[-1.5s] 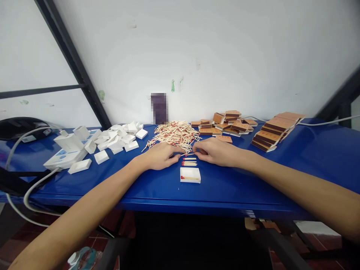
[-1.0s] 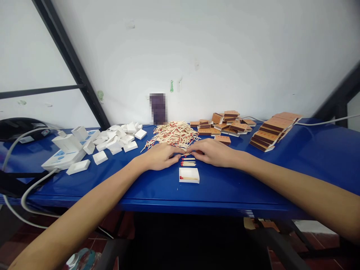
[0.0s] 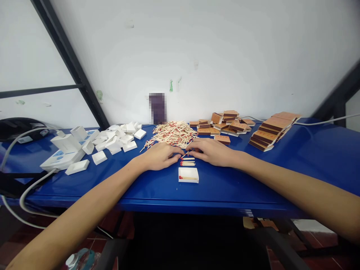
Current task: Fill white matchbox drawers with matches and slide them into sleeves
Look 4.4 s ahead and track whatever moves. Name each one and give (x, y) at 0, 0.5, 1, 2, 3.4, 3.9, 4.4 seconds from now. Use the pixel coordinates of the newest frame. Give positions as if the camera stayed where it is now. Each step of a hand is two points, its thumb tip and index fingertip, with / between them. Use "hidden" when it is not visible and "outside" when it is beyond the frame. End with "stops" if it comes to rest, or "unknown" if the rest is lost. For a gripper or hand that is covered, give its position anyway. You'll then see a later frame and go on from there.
right hand: (190, 153)/(186, 153) (189, 153)/(188, 154) (189, 153)/(189, 155) (193, 154)/(194, 156) (190, 155)/(192, 156) (187, 158)/(190, 158) (185, 164)/(188, 158)

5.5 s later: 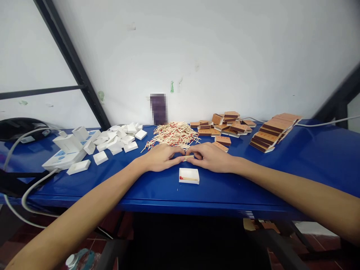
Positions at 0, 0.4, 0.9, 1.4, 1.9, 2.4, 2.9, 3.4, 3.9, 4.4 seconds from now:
right hand: (187, 159)/(189, 160) (186, 158)/(188, 160) (187, 159)/(184, 152) (187, 156)/(184, 158) (192, 156)/(190, 158) stops

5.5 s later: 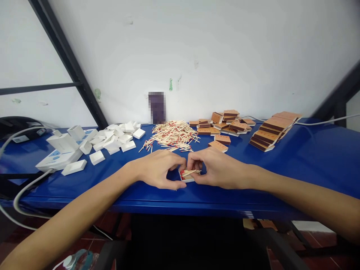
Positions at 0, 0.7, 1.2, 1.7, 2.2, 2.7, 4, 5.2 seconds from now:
white matchbox drawer: (188, 175) (189, 173) (188, 170) (188, 169) stops
left hand: (186, 187)/(178, 175) (186, 183)/(181, 174) (185, 179)/(182, 172) (186, 178)/(182, 171) (186, 175)/(183, 171) (185, 174)/(182, 169) (177, 142)/(175, 144) (176, 151)/(180, 151)
right hand: (194, 176)/(191, 175) (189, 177)/(188, 177) (188, 172)/(186, 174) (189, 167)/(187, 170) (189, 171)/(190, 172) (193, 161)/(192, 166) (186, 150)/(185, 152) (191, 152)/(190, 153)

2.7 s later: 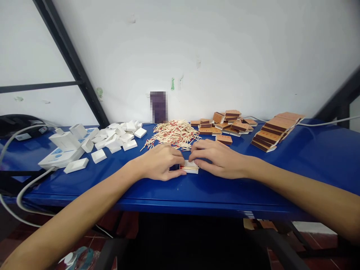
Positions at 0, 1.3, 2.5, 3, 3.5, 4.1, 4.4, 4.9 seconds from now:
small bunch of red-tipped matches: hidden hidden (186, 151) (190, 153) (190, 153) (190, 153) (190, 155) (192, 155)
left hand: (187, 174)/(183, 168) (178, 142)/(176, 144) (177, 151)/(181, 151) (176, 152)/(183, 150) (178, 153)/(182, 155) (176, 150)/(184, 149) (177, 153)/(182, 151) (176, 152)/(183, 153)
right hand: (195, 161)/(193, 165) (187, 150)/(187, 151) (192, 152)/(191, 153) (197, 141)/(188, 144) (199, 142)/(194, 149) (195, 149)/(192, 151) (194, 155)/(189, 151) (191, 157)/(197, 157)

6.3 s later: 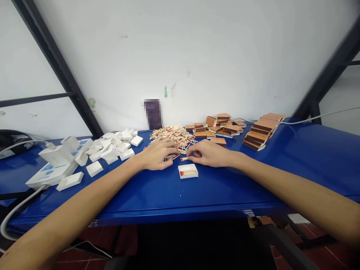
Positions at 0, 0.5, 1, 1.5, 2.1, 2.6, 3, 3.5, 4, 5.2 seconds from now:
left hand: (172, 158)/(178, 157) (175, 160)/(176, 159) (169, 162)/(180, 160) (172, 161)/(182, 160) (173, 161)/(181, 160) (174, 159)/(181, 161) (174, 158)/(183, 159) (178, 160)/(182, 161) (176, 160)/(185, 162) (171, 158)/(173, 158)
right hand: (190, 159)/(191, 162) (190, 160)/(192, 163) (190, 161)/(189, 163) (184, 162)/(184, 162) (184, 167)/(187, 171) (190, 161)/(186, 167) (189, 155)/(186, 157) (189, 162)/(186, 164) (192, 153)/(189, 154) (186, 164)/(187, 165)

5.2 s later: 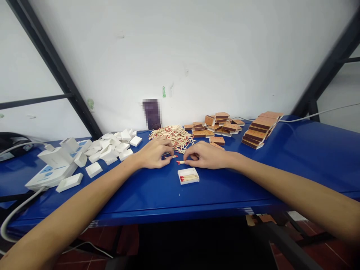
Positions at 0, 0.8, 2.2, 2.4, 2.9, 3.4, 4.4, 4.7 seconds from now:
left hand: (171, 158)/(172, 158) (173, 157)/(177, 160) (161, 158)/(164, 156) (164, 160)/(167, 160) (169, 158)/(169, 160) (172, 156)/(170, 158) (170, 152)/(176, 156) (169, 154)/(175, 157)

